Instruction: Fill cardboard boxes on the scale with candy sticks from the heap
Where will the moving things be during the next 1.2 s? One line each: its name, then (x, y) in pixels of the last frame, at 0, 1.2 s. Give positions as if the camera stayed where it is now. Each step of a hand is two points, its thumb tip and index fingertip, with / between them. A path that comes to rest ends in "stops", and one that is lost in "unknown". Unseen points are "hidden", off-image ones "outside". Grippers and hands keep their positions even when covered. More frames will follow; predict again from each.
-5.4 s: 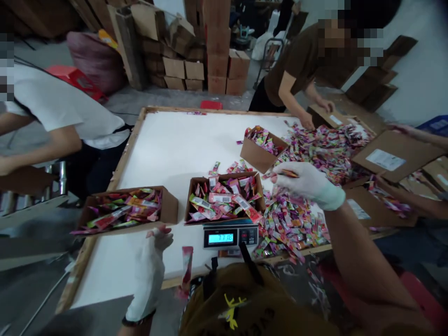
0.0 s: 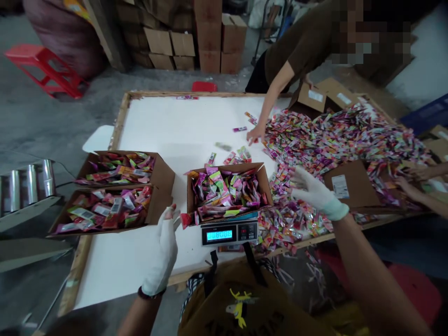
left hand: (169, 211)/(173, 207) (173, 223)/(180, 220)
right hand: (285, 192)/(285, 173) (267, 181)/(266, 165)

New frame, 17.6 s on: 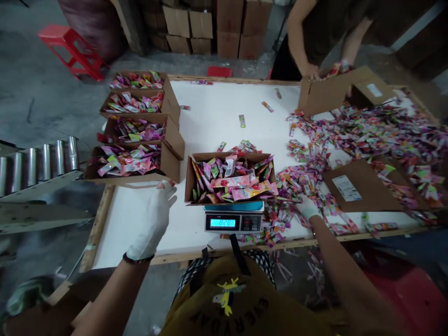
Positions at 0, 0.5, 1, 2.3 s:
left hand: (162, 184)/(171, 182) (199, 175)/(196, 160) unknown
right hand: (293, 204)/(295, 197) (233, 189)/(227, 163) (321, 159)/(328, 142) (232, 174)/(234, 172)

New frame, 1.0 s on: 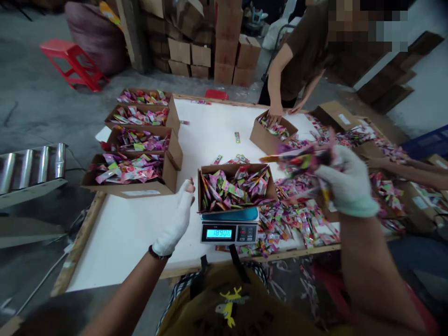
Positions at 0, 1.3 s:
right hand: (309, 168)/(313, 155) (233, 182)/(234, 181)

